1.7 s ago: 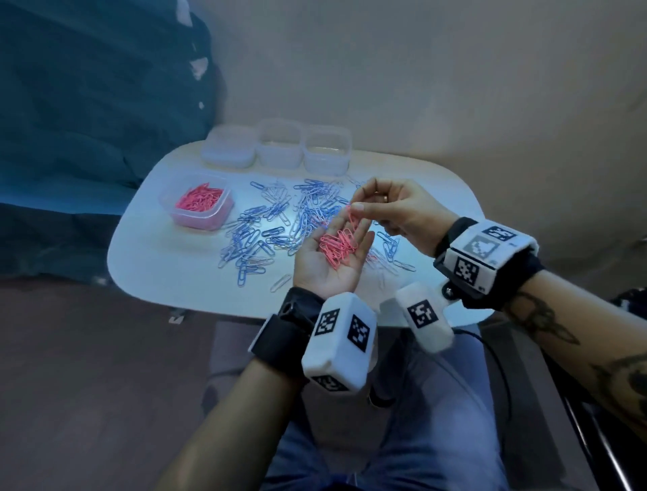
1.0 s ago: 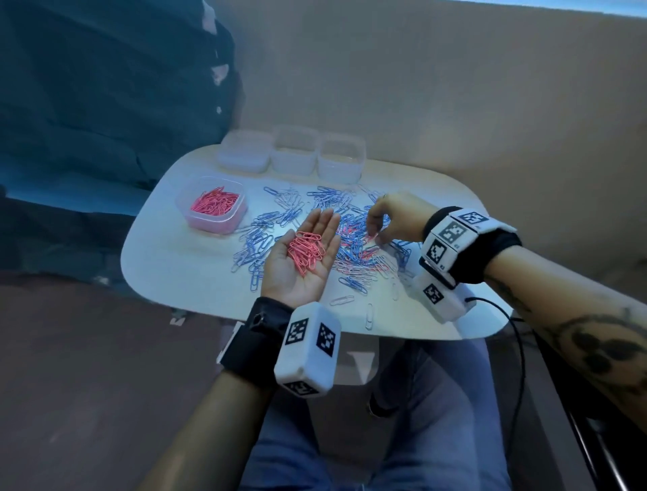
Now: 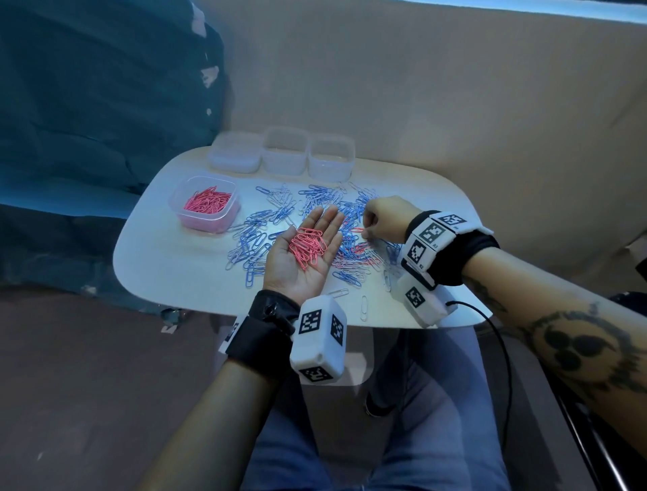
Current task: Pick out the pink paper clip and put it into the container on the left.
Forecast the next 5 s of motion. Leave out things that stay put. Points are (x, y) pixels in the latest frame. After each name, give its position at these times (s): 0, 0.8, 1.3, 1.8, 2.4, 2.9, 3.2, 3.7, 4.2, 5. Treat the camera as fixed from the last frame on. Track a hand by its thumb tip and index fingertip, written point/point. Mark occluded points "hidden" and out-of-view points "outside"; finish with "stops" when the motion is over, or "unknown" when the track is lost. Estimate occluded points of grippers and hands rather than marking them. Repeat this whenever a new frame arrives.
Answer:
large handful of pink paper clips: (307, 246) (295, 239) hidden hidden hidden hidden hidden hidden hidden hidden
left hand: (299, 229)/(327, 213) (310, 205)/(307, 214) (228, 175)/(218, 191) (274, 172)/(263, 163) (318, 230)/(321, 231) (307, 220)/(319, 220) (307, 221)/(315, 222) (316, 229)/(327, 211) (336, 228)/(334, 214) (334, 228)/(332, 229)
right hand: (359, 233)/(365, 227) (347, 211)/(352, 210) (321, 217)/(328, 220) (356, 258)/(347, 233) (352, 222)/(342, 215) (345, 222)/(345, 216) (347, 223)/(339, 214) (345, 228)/(348, 222) (355, 232)/(352, 214) (374, 216)/(373, 215)

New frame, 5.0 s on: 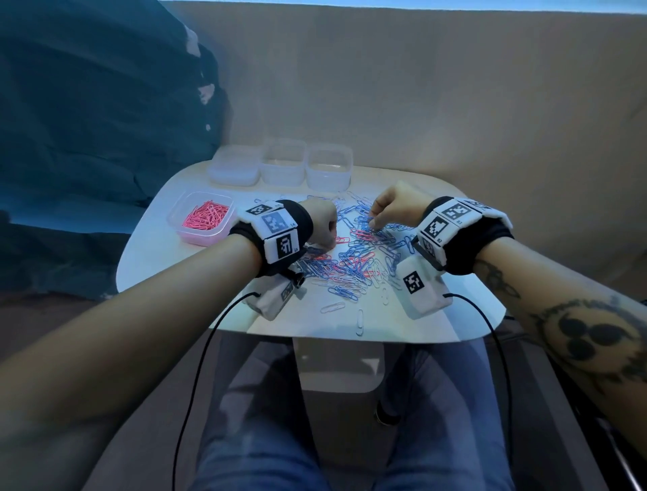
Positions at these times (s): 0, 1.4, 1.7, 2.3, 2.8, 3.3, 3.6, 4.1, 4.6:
small bunch of pink paper clips: hidden (310, 225) (309, 225) (307, 226) (287, 230) (267, 234) (255, 236) hidden hidden
left hand: (332, 239)/(330, 240) (312, 193)/(325, 204) (351, 209)/(347, 214) (295, 197)/(328, 200) (254, 213)/(256, 226) (250, 218)/(253, 230) (240, 214)/(257, 212) (276, 218)/(278, 247) (329, 274)/(329, 258)
right hand: (372, 226)/(371, 225) (347, 228)/(363, 221) (348, 224)/(364, 218) (324, 210)/(334, 211) (329, 227)/(322, 218) (294, 241)/(301, 234) (288, 224)/(291, 225) (365, 267)/(355, 252) (362, 267)/(357, 247)

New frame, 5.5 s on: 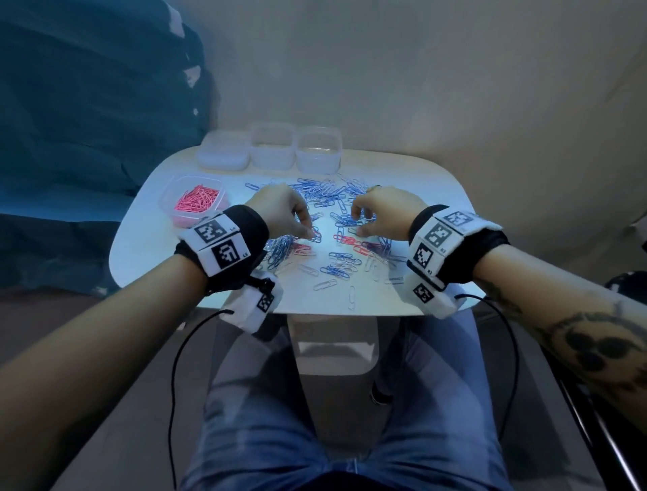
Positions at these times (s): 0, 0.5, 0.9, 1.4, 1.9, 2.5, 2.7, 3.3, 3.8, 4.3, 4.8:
small bunch of pink paper clips: hidden hidden hidden hidden hidden hidden hidden (285, 204) (327, 228) (298, 235) hidden
left hand: (314, 232)/(308, 229) (307, 219)/(296, 219) (303, 250)/(301, 240) (279, 223)/(279, 225) (296, 248)/(300, 239) (293, 252)/(301, 245) (291, 253)/(294, 249) (300, 195)/(291, 199) (320, 204)/(340, 197) (310, 211)/(313, 204) (361, 248)/(370, 230)
right hand: (353, 230)/(354, 219) (353, 229)/(358, 231) (351, 219)/(348, 222) (333, 217)/(339, 226) (306, 254)/(307, 244) (304, 235)/(310, 231) (333, 204)/(343, 211) (375, 211)/(385, 213) (326, 210)/(326, 220) (368, 199)/(361, 200) (375, 254)/(374, 242)

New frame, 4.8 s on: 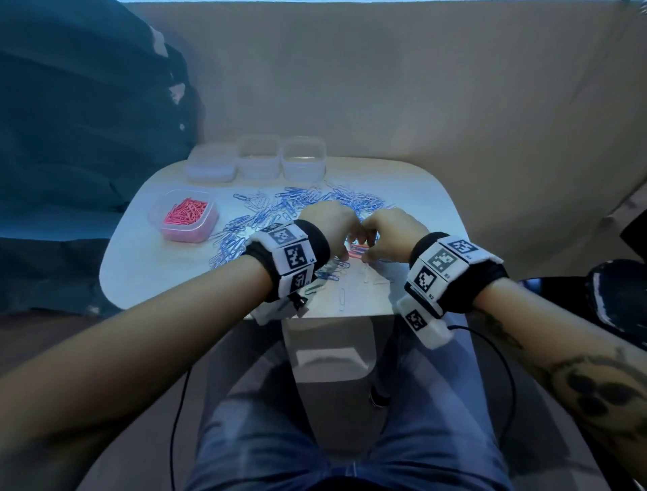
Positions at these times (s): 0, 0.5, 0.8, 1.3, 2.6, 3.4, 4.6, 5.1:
left hand: (350, 251)/(358, 234) (356, 253)/(362, 239) (354, 253)/(353, 245) (347, 248)/(339, 249) (191, 173)/(201, 197) (286, 256)/(284, 259) (202, 220)/(128, 180) (202, 206)/(156, 167)
right hand: (363, 256)/(362, 245) (372, 249)/(367, 246) (380, 250)/(374, 252) (350, 244)/(351, 238) (303, 204)/(304, 209) (293, 242)/(287, 234) (186, 190)/(177, 190) (297, 227)/(294, 203)

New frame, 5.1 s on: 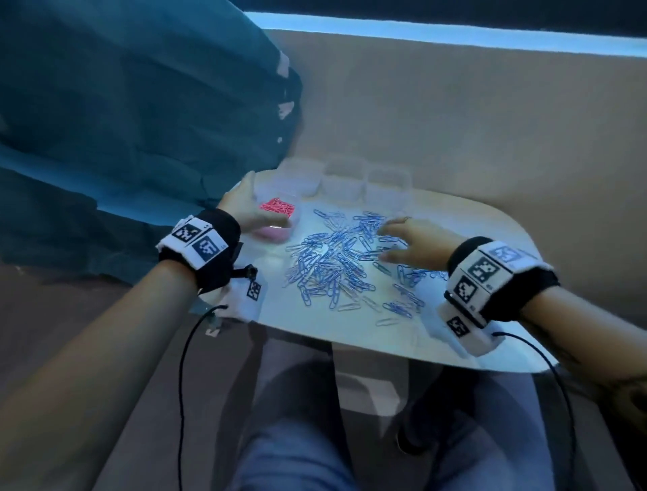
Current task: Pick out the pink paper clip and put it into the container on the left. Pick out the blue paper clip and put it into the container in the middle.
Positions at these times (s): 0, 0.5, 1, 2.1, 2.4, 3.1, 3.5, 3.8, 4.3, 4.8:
clear plastic container of pink paper clips: (276, 215) (286, 217) (301, 178) (348, 181) stops
empty clear plastic container: (344, 178) (344, 178) (358, 136) (249, 214) (263, 222) stops
left hand: (289, 218)/(254, 174) (312, 235)/(264, 174) (323, 182)/(278, 140) (243, 256)/(223, 263) (273, 272)/(239, 280) (396, 234)/(407, 248) (396, 238)/(405, 251) (394, 238)/(403, 251) (389, 238)/(404, 251) (364, 215)/(409, 221)
right hand: (377, 254)/(375, 229) (353, 198)/(354, 184) (370, 143)/(376, 152) (264, 221)/(267, 228) (262, 222)/(270, 206) (432, 278)/(436, 236) (426, 275)/(427, 247) (429, 271)/(425, 249) (434, 257)/(431, 256) (399, 239)/(401, 234)

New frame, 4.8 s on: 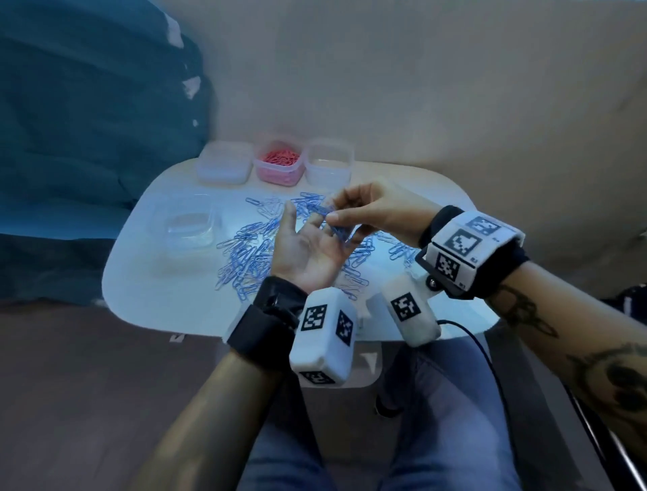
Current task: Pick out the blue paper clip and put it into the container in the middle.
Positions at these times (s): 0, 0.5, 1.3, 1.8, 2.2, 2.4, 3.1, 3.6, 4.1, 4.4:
bunch of blue paper clips: (337, 223) (315, 246) (338, 252) (340, 250) (340, 251) (337, 254) (346, 246) (318, 260) (303, 263) (306, 263)
left hand: (291, 199)/(341, 199) (284, 216)/(329, 198) (301, 212)/(345, 197) (305, 207)/(352, 196) (312, 212)/(356, 205) (306, 214)/(348, 209) (330, 215)/(356, 199) (293, 223)/(313, 227) (284, 218)/(294, 240) (287, 216)/(299, 239)
right hand: (328, 220)/(328, 216) (407, 236)/(412, 218) (420, 248)/(408, 228) (409, 248)/(408, 238) (406, 244)/(419, 243) (404, 229)/(413, 230) (361, 213)/(356, 218) (403, 207)/(403, 212) (381, 253)/(380, 236) (387, 245)/(387, 245)

